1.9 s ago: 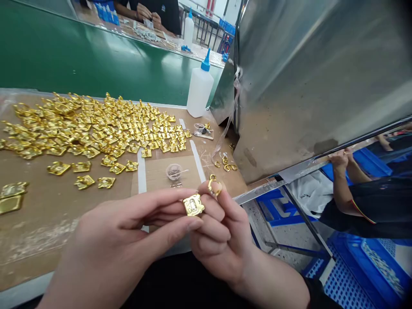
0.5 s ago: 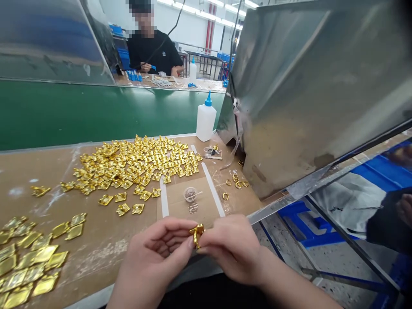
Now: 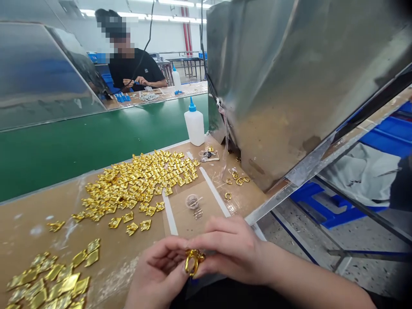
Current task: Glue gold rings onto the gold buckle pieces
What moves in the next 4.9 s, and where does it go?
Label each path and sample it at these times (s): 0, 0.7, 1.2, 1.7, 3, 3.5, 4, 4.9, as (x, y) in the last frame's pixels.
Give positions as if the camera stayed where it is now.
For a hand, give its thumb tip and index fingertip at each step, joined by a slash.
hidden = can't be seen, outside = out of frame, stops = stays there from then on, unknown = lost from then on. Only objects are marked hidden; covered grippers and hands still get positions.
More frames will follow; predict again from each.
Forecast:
gold buckle piece: (195, 256) (190, 271) (182, 252) (175, 254) (135, 237) stops
gold ring: (191, 265) (190, 281) (180, 258) (172, 260) hidden hidden hidden hidden
gold buckle piece: hidden hidden hidden hidden (89, 249) (117, 221) (184, 220) (191, 227)
thin glue applicator stick: (196, 201) (196, 201) (196, 201) (196, 201) (196, 201) (196, 198) (196, 195) (196, 217)
left hand: (204, 260)/(192, 251) (207, 278)/(190, 272) (188, 258)/(188, 253) (163, 286)/(151, 305) (88, 250)/(90, 247) (118, 229)/(122, 222) (186, 225)/(187, 212) (196, 233)/(193, 220)
right hand: (195, 285)/(186, 246) (198, 299)/(181, 268) (184, 261)/(175, 253) (172, 249)/(176, 270) (204, 199)/(213, 206) (189, 198)/(199, 200) (197, 186)/(209, 193) (197, 210)/(209, 219)

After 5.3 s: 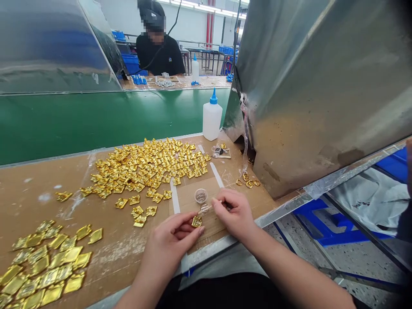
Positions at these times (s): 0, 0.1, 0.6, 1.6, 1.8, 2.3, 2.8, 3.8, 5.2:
gold buckle piece: (197, 221) (196, 221) (196, 222) (192, 220) (190, 219) (190, 220) (189, 219) hidden (204, 236)
gold ring: hidden hidden hidden hidden hidden (238, 196) (243, 194) (241, 239) (205, 246)
thin glue applicator stick: (206, 211) (208, 197) (206, 212) (204, 196) stops
left hand: (202, 228)/(199, 215) (202, 227)/(199, 215) (202, 227)/(198, 214) (200, 225)/(194, 213) (196, 224)/(191, 212) stops
right hand: (212, 200)/(220, 212) (212, 193)/(218, 205) (212, 199)/(221, 211) (205, 194)/(211, 199) (231, 186)/(231, 188) (239, 192)/(239, 190) (241, 193)/(245, 201) (239, 232)/(239, 242) (210, 251)/(213, 254)

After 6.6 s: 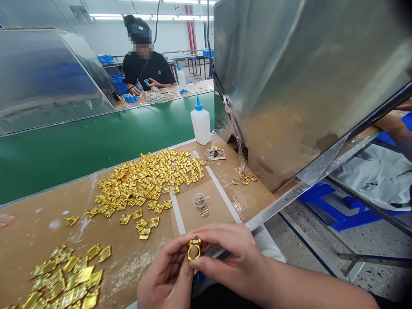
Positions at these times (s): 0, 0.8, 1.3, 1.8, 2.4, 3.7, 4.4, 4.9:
gold buckle piece: (194, 242) (151, 236) (132, 228) stops
gold ring: (194, 251) (152, 239) hidden hidden hidden hidden hidden hidden
gold buckle piece: hidden hidden hidden (106, 253) (179, 228) (192, 230) stops
thin glue applicator stick: (204, 198) (204, 198) (204, 198) (204, 198) hidden (197, 220) (197, 224) (204, 199)
left hand: (198, 247)/(191, 238) (155, 237)/(157, 229) (121, 229)/(124, 221) (112, 251)/(107, 253) (180, 228)/(186, 223) (198, 229)/(189, 211) stops
right hand: (192, 271)/(188, 245) (244, 278)/(223, 296) unknown

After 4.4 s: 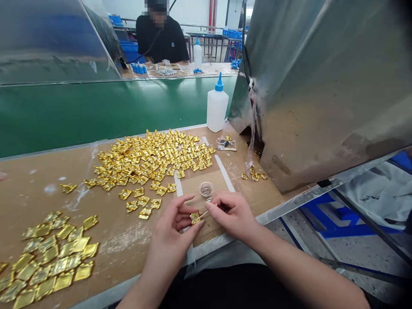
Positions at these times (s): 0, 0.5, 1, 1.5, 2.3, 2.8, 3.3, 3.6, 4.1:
gold buckle piece: (195, 218) (195, 219) (195, 219) (195, 218) (195, 218) (193, 218) (203, 236) (201, 240) (199, 237)
gold ring: (244, 176) (244, 176) (244, 176) (244, 176) (244, 176) (246, 175) (233, 236) (227, 240) (221, 226)
thin glue applicator stick: (204, 214) (215, 189) (214, 189) (204, 213) (214, 185) (212, 188) stops
left hand: (201, 219)/(192, 197) (202, 219)/(192, 199) (201, 219)/(190, 199) (202, 220)/(190, 198) (202, 218)/(189, 197) (201, 218)/(186, 197) (208, 240)/(197, 216) (208, 246)/(194, 221) (205, 239)/(196, 216)
right hand: (206, 206)/(214, 216) (215, 188)/(216, 198) (217, 186)/(220, 198) (205, 206)/(215, 216) (214, 186)/(218, 195) (248, 179)/(249, 181) (239, 239)/(237, 239) (235, 243)/(231, 241) (228, 227)/(227, 229)

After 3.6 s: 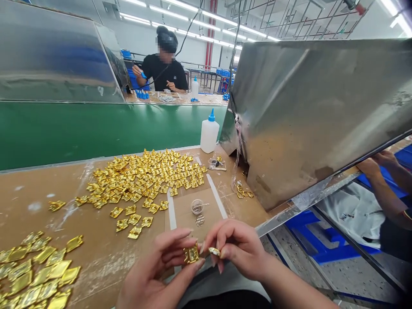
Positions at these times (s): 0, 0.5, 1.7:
gold ring: (214, 251) (209, 240) (190, 247)
left hand: (197, 259)/(185, 236) (194, 253)/(187, 230) (190, 252)/(192, 227)
right hand: (221, 253)/(218, 253) (215, 239)/(215, 244) (190, 241)/(194, 250)

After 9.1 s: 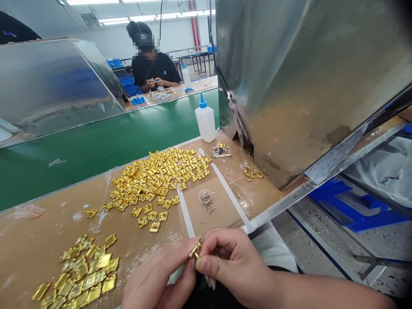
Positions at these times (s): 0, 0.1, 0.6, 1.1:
gold buckle piece: (194, 250) (198, 252) (145, 229) (145, 229)
left hand: (189, 259)/(201, 247) (189, 263)/(202, 250) (128, 233)/(131, 227) (118, 233)/(115, 233)
right hand: (193, 281)/(203, 270) (194, 279)/(202, 272) (218, 221)/(222, 232) (210, 198)/(223, 202)

